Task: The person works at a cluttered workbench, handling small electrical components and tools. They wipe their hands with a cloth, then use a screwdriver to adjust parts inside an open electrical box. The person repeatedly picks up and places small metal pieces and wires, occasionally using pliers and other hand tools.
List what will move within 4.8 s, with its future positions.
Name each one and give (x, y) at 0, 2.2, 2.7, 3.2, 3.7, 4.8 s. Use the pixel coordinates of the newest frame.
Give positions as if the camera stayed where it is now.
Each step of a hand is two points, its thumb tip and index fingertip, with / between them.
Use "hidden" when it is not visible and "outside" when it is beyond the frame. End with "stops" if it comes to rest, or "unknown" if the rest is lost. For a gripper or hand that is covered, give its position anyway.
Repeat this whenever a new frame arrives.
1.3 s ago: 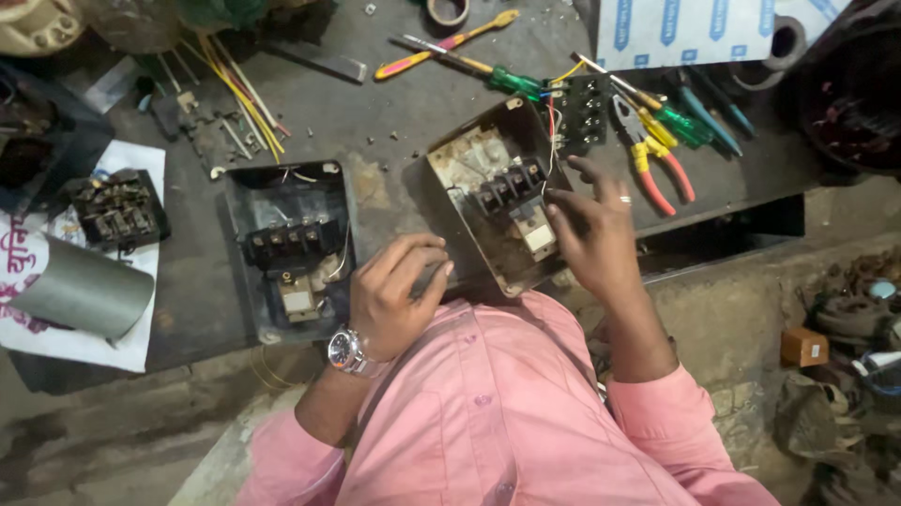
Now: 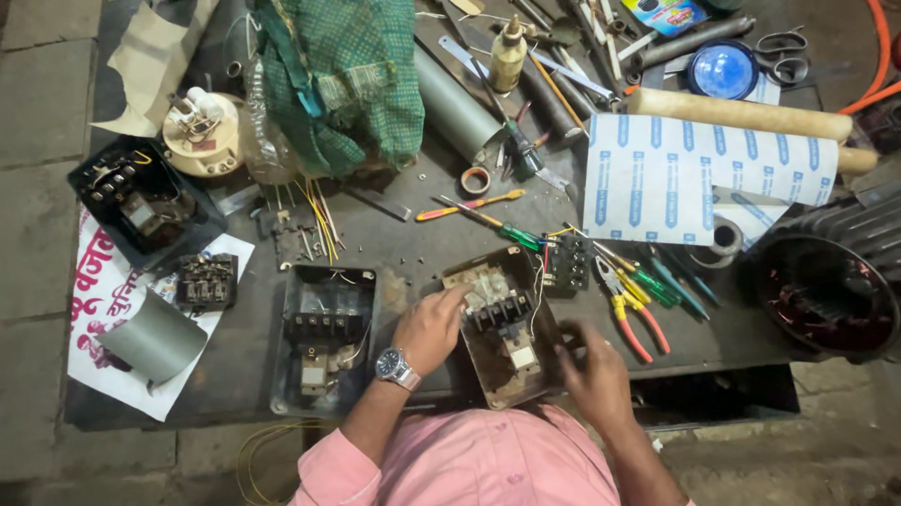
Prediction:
rusty open metal starter box: (504, 327) (515, 402) (515, 402) (515, 402) (544, 348) (536, 376)
black contactor with yellow wire: (566, 263) (566, 263) (566, 263) (566, 263) (566, 263) (615, 270)
right hand: (560, 352)/(566, 327) (624, 432)/(621, 422) (621, 439)/(619, 429) (617, 433)/(614, 422) (616, 372)/(625, 346) (605, 311)/(635, 218)

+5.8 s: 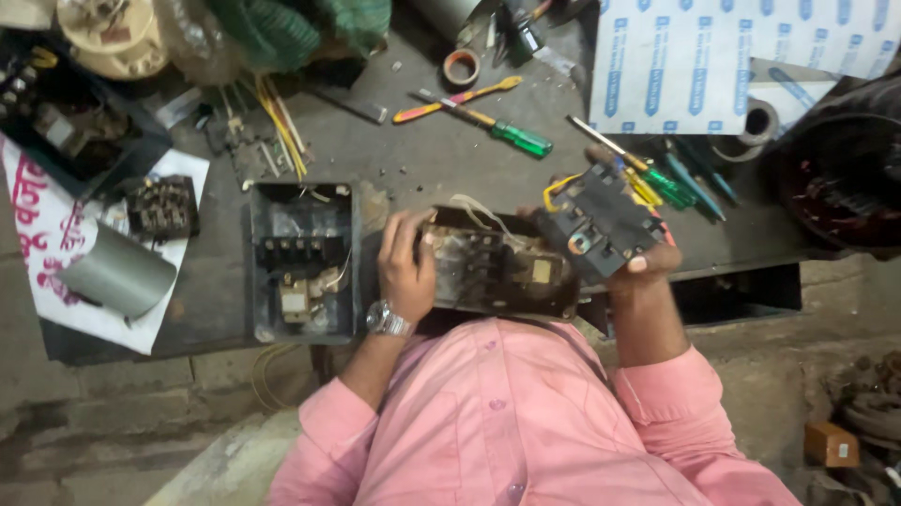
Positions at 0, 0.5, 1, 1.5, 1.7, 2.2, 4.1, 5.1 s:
rusty open metal starter box: (500, 267) (510, 261) (491, 252) (506, 251) (502, 263) (500, 255) (487, 253) (480, 257)
black contactor with yellow wire: (598, 221) (534, 166) (500, 154) stops
white plastic bag: hidden hidden hidden hidden hidden hidden outside (681, 210)
left hand: (426, 235)/(429, 210) (438, 222)/(436, 198) (410, 230)/(408, 218) (437, 232)/(429, 226) (433, 236)/(426, 235) (430, 229)/(420, 233) (414, 228)/(403, 238) (695, 207)/(677, 192)
right hand: (635, 263)/(596, 146) (542, 209)/(544, 119) (573, 168)/(574, 114) (650, 177)/(657, 156) (720, 165)/(747, 124) outside outside (651, 229)/(670, 200)

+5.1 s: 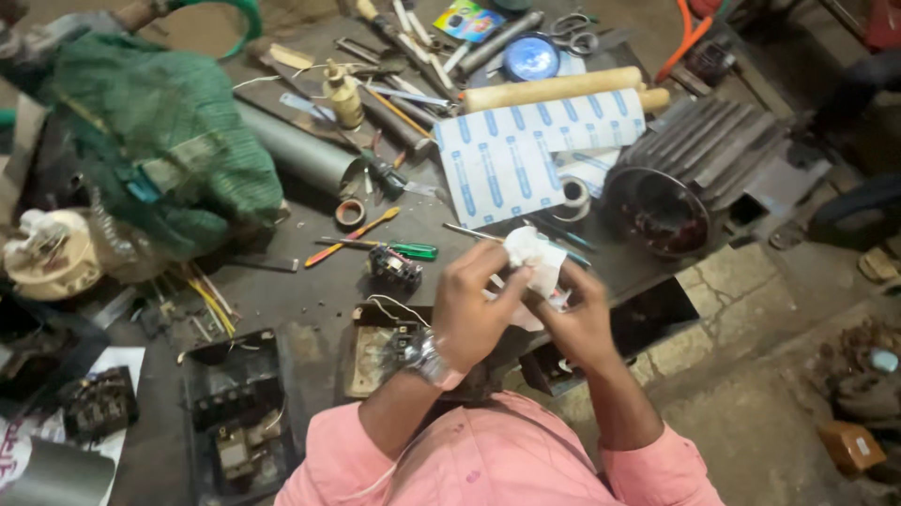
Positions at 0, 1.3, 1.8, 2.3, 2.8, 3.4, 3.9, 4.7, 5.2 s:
white plastic bag: (534, 270) (519, 309) (530, 301) (536, 300) (548, 289) (512, 309) (533, 332) (495, 343) (505, 347)
small orange cardboard box: hidden hidden hidden hidden (561, 322) (557, 317) (484, 244) (442, 195) (438, 210)
clear packet with red and blue label: hidden hidden hidden hidden (534, 307) (598, 303) (454, 236) (318, 330) (318, 330)
left hand: (528, 267)/(513, 261) (498, 394)/(461, 305) (506, 393)/(480, 295) (496, 373)/(464, 280) (488, 339)/(476, 255) (473, 334)/(466, 265) (502, 400)/(523, 352) (478, 393)/(476, 353) (490, 400)/(466, 331)
right hand: (529, 290)/(532, 263) (501, 332)/(519, 294) (504, 322)/(512, 310) (502, 308)/(495, 288) (553, 349)/(533, 301) (602, 355)/(581, 313) (469, 297)/(410, 271) (439, 228)/(414, 187) (559, 313)/(518, 310)

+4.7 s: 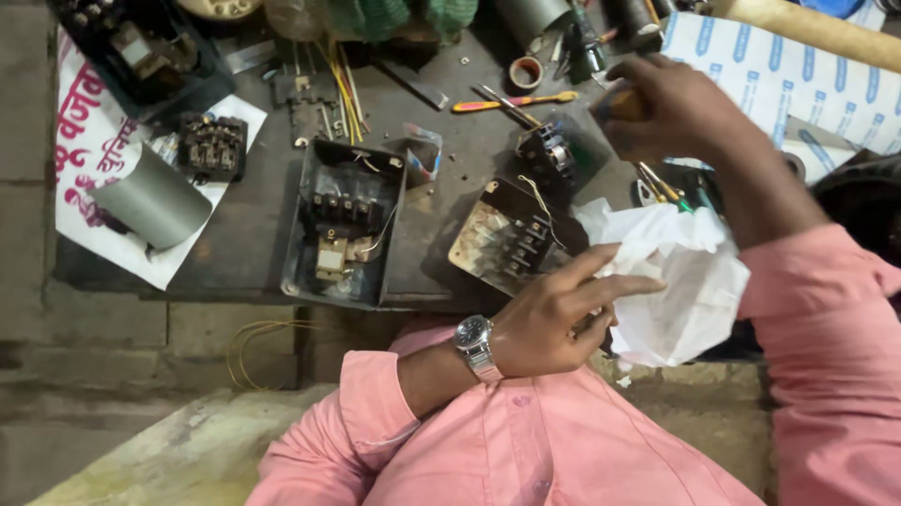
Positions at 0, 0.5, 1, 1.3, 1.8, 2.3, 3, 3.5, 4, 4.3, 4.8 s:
white plastic bag: (673, 281) (687, 291) (646, 254) (692, 263) (708, 279) (749, 331) (448, 462) outside outside hidden hidden
small orange cardboard box: (622, 105) (586, 122) stops
paper packet of small metal parts: hidden hidden hidden hidden (778, 339) (661, 346) (486, 355) (427, 410) (404, 404) (377, 452) (383, 417)
left hand: (605, 315)/(657, 279) (617, 329)/(677, 253) (637, 360)/(723, 301) (644, 338)/(717, 272) (637, 308)/(698, 252) (669, 364)/(728, 283) (430, 464)/(427, 448) outside outside outside outside
right hand: (616, 136)/(619, 77) (714, 290)/(671, 264) (623, 272)/(623, 251) (662, 278)/(666, 261) (741, 330)/(761, 298) (644, 297)/(665, 250) (490, 368)/(457, 366) (441, 418)/(407, 432) (403, 420)/(376, 411) (394, 460)/(367, 470) (398, 428)/(360, 430)

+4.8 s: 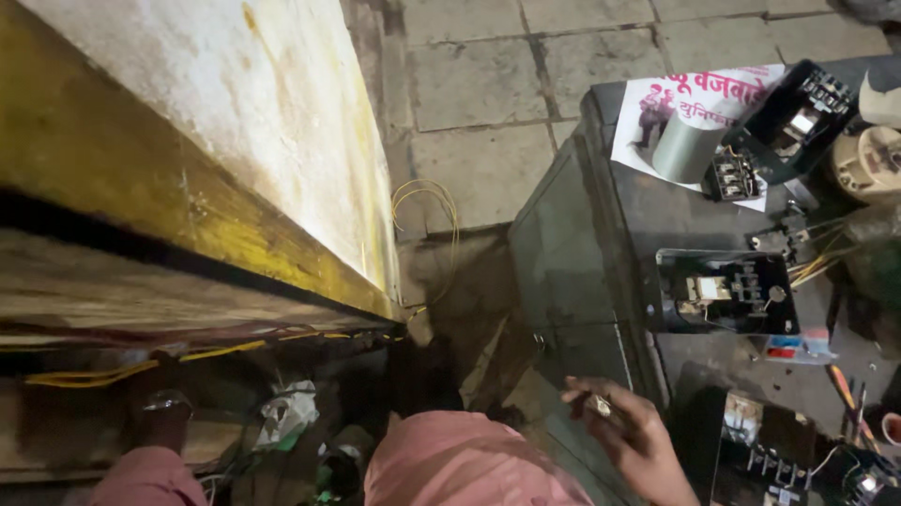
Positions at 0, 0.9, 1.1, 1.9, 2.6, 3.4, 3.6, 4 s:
rusty open metal starter box: (767, 457) (767, 457) (767, 457) (767, 457) (767, 457) (710, 436) (751, 424) (812, 405)
dark grey open starter box: (724, 291) (724, 291) (724, 291) (656, 212) (666, 178) stops
paper packet of small metal parts: (598, 406) (593, 376) (605, 393) (651, 286) (667, 243) outside hidden hidden
left hand: (245, 311)/(226, 286) (324, 452)/(317, 439) (453, 412)/(455, 395) (587, 217)/(590, 203) (595, 195)/(595, 177) (661, 372)/(711, 354) (680, 377)/(749, 365) (699, 373)/(740, 358)
right hand: (589, 422)/(573, 386) (579, 386)/(573, 353) (589, 406)/(591, 369) (637, 271)/(672, 258) (661, 223)/(689, 219) outside (719, 496)/(758, 502) (801, 476)/(835, 486)

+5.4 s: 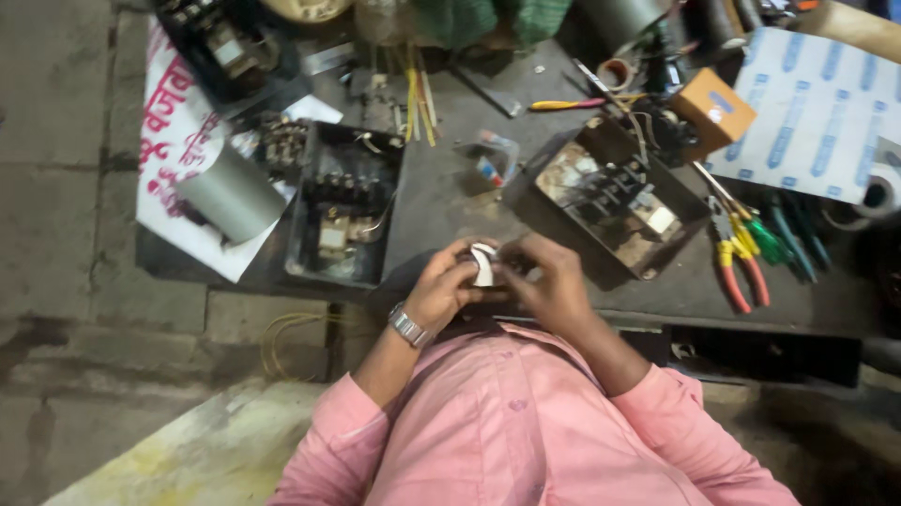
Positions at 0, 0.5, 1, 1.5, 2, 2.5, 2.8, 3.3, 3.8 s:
paper packet of small metal parts: (483, 264) (498, 274) (482, 241) (474, 246) (464, 240) (465, 236) (467, 239) (476, 253) (457, 233)
left hand: (479, 265)/(492, 244) (482, 283)/(504, 261) (491, 264)/(491, 232) (448, 235)/(468, 218) (459, 233)/(479, 230) (448, 216)/(480, 221) (451, 224)/(477, 209) (460, 263)/(470, 219) (442, 253)/(409, 203)
right hand: (500, 269)/(505, 255) (520, 257)/(528, 249) (498, 268)/(511, 256) (523, 271)/(516, 248) (496, 267)/(508, 251) (497, 277)/(494, 259) (490, 285)/(492, 269) (506, 246)/(490, 220) (491, 231)/(480, 202)

